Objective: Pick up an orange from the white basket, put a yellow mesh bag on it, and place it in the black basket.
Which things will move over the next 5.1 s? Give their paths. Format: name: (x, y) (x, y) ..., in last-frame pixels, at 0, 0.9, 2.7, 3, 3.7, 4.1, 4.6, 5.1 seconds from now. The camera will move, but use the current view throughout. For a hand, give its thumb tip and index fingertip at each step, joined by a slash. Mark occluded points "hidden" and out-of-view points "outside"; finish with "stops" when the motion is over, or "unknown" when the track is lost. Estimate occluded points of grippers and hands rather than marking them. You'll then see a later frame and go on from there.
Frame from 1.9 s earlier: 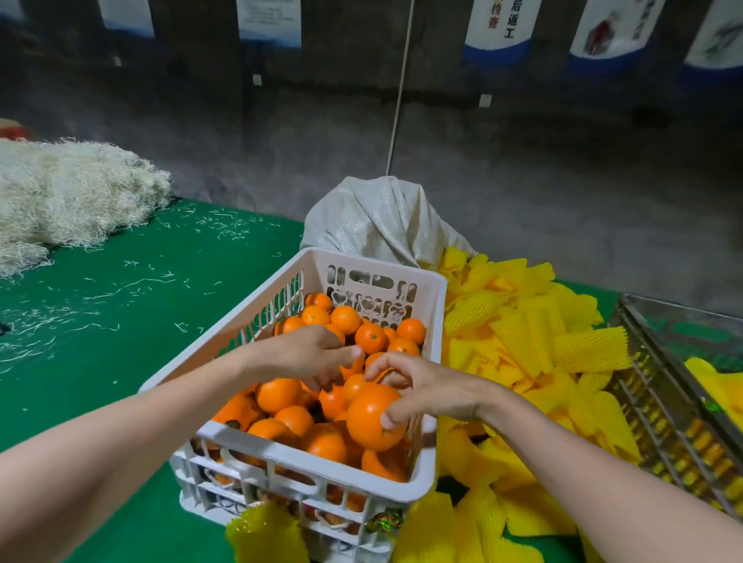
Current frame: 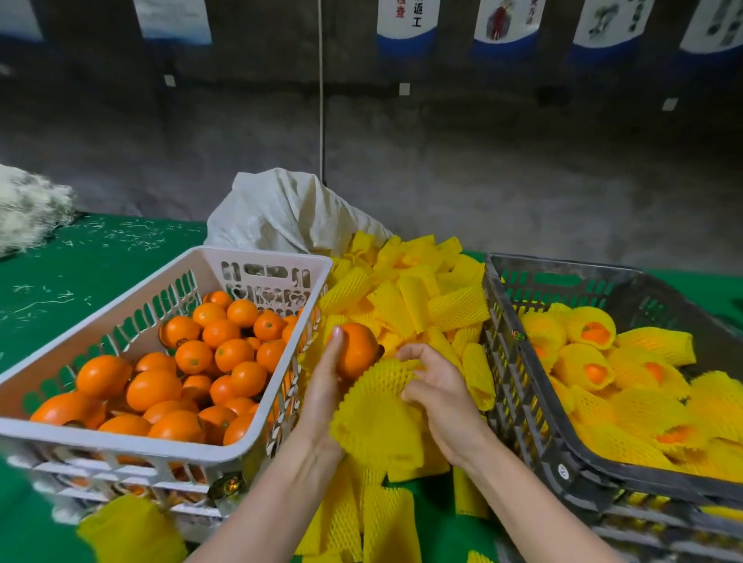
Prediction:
orange: (356, 351) (378, 367) (388, 379) (394, 380) (401, 388) (403, 393) (397, 372) (624, 289)
yellow mesh sleeve: (380, 418) (406, 418) (401, 384) (398, 390) (399, 384) (402, 391) (396, 372) (621, 282)
left hand: (346, 329)/(378, 341) (371, 340)/(389, 349) (346, 329)/(372, 348) (362, 332)/(367, 373) (371, 323)/(391, 347) (399, 359)/(396, 366) (370, 322)/(386, 333) (565, 329)/(583, 340)
right hand: (391, 393)/(388, 364) (416, 371)/(412, 366) unknown

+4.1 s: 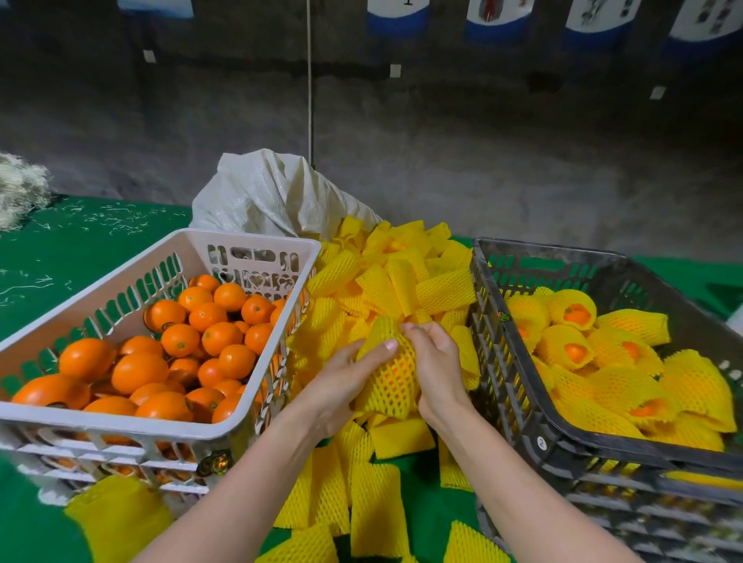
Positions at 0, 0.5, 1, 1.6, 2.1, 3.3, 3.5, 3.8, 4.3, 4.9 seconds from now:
orange: (390, 371) (384, 351) (606, 270) (606, 291) hidden hidden hidden hidden hidden hidden
yellow mesh sleeve: (389, 369) (383, 351) (602, 264) (605, 289) hidden hidden hidden hidden hidden hidden
orange: hidden hidden hidden hidden hidden hidden (174, 399) (176, 328) (316, 323) (372, 354)
yellow mesh sleeve: hidden hidden hidden hidden hidden (236, 377) (239, 380) (270, 358) (367, 394) (402, 372)
left hand: (387, 339)/(384, 346) (358, 302)/(374, 313) (548, 308)/(564, 319) (573, 342)/(569, 348) (432, 283)/(447, 290) unknown
right hand: (402, 323)/(402, 337) (357, 374)/(377, 315) (575, 276)/(615, 246) (590, 293)/(605, 268) (467, 281)/(461, 262) (243, 339)/(245, 328) (243, 344)/(243, 333) (287, 325)/(284, 309) (350, 346)/(341, 333) (399, 316)/(398, 326)

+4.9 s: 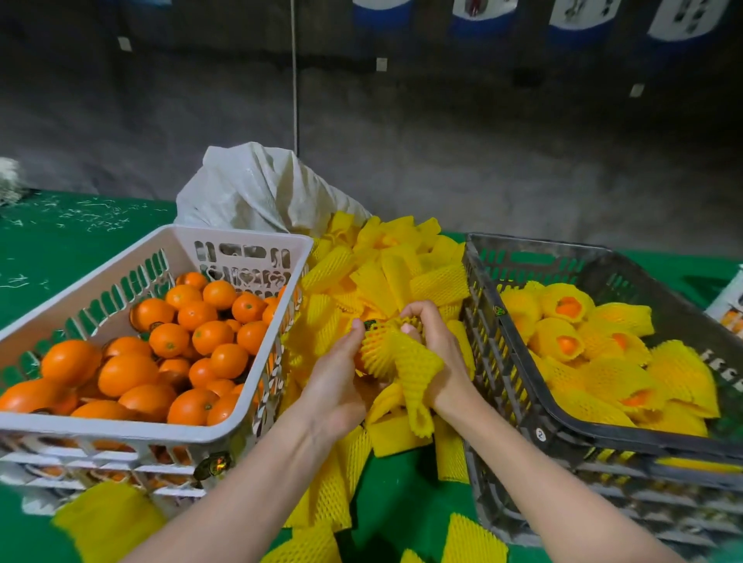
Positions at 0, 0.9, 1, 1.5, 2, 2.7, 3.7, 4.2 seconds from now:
orange: (371, 351) (383, 349) (378, 352) (381, 356) (382, 362) (379, 349) (604, 277) (610, 297)
yellow mesh sleeve: (404, 368) (397, 349) (388, 352) (389, 364) (383, 357) (379, 347) (602, 276) (610, 296)
left hand: (364, 320)/(386, 327) (355, 309)/(385, 315) (352, 307)/(375, 316) (371, 301)/(345, 349) (358, 302)/(351, 347) (381, 308)/(390, 318) (579, 352)/(558, 358) (560, 321)/(571, 332)
right hand: (400, 312)/(399, 322) (401, 300)/(398, 324) (394, 310)/(382, 329) (384, 305)/(381, 322) (380, 321)/(368, 340) (394, 320)/(394, 302) (585, 285)/(613, 264) (563, 261)/(570, 249)

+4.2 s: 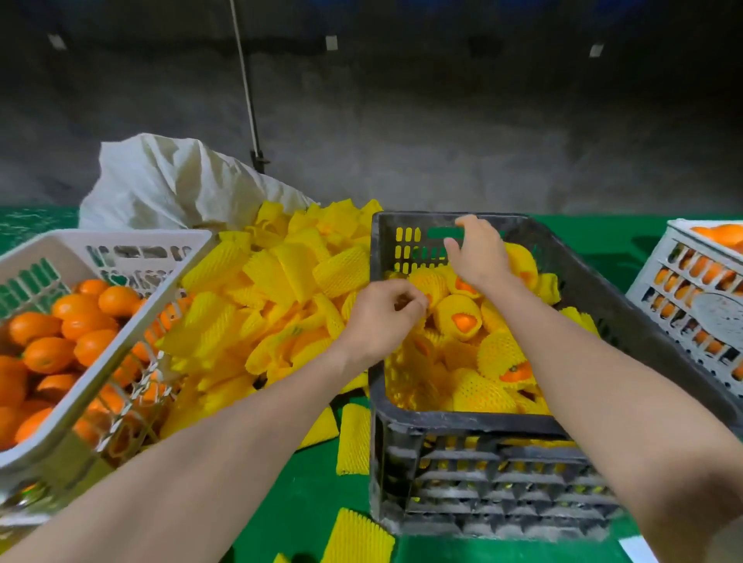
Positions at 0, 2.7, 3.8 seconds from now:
orange: hidden outside (168, 317)
yellow mesh sleeve: hidden (18, 359) (178, 425)
left hand: (421, 300)/(428, 311) outside (144, 289)/(201, 302)
right hand: (448, 234)/(459, 220) (34, 336)/(52, 331) (202, 358)/(199, 363)

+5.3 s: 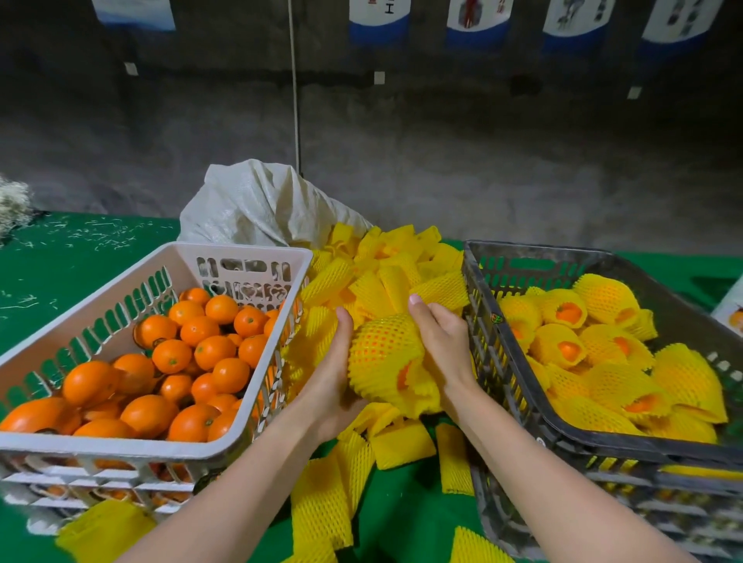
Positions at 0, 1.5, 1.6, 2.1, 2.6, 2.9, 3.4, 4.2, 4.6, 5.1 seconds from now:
orange: (382, 354) (399, 343) (398, 340) (551, 290) (504, 273) (496, 279) (517, 295) hidden hidden hidden
yellow mesh sleeve: (391, 362) (398, 339) (395, 336) (534, 288) (493, 272) (490, 273) (503, 281) stops
yellow mesh sleeve: hidden hidden hidden hidden hidden hidden hidden (337, 366) (306, 331) (179, 324)
left hand: (349, 308)/(393, 320) (406, 303)/(412, 318) (403, 306)/(405, 316) (483, 278)/(497, 288) (531, 341)/(539, 338) (533, 339)/(532, 330) (340, 308)/(346, 306) (313, 348)/(317, 310) (305, 323)/(297, 317) (177, 311)/(157, 341)
right hand: (409, 295)/(428, 329) (423, 302)/(419, 278) (410, 321)/(415, 286) (523, 296)/(562, 259) (492, 288)/(498, 259) (489, 284)/(492, 259) (383, 324)/(372, 312) (352, 339)/(346, 336) (312, 320)/(327, 307) (188, 309)/(201, 299)

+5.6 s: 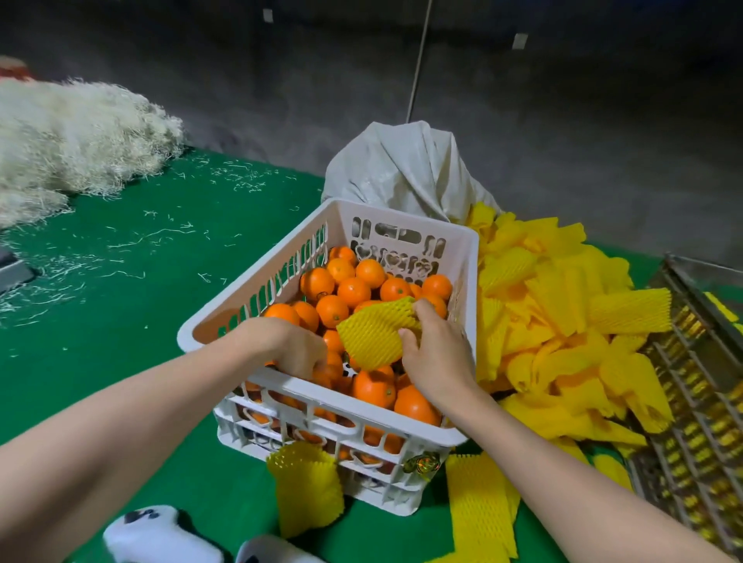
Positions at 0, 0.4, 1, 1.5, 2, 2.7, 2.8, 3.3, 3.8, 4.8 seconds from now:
orange: (326, 368) (343, 333) (481, 313) (581, 365) (637, 355) (640, 395) (623, 383) (617, 399) (623, 402) outside
yellow mesh sleeve: (377, 332) (444, 286) (543, 400) (643, 408) (671, 412) (659, 405) (626, 387) (617, 401) (622, 402) outside
left hand: (317, 394)/(306, 386) (348, 323)/(361, 323) (499, 289)/(491, 295) (635, 375)/(574, 333) (679, 371)/(618, 314) (657, 334)/(633, 346) (605, 324)/(608, 342) (580, 336)/(575, 385) (655, 356)/(631, 387) outside
right hand: (399, 321)/(407, 319) (472, 291)/(478, 295) (551, 372)/(530, 355) (632, 359)/(647, 352) (655, 371)/(665, 372) (662, 338)/(644, 361) (650, 348)/(636, 360) (639, 354)/(584, 364) (656, 360)/(642, 350) outside

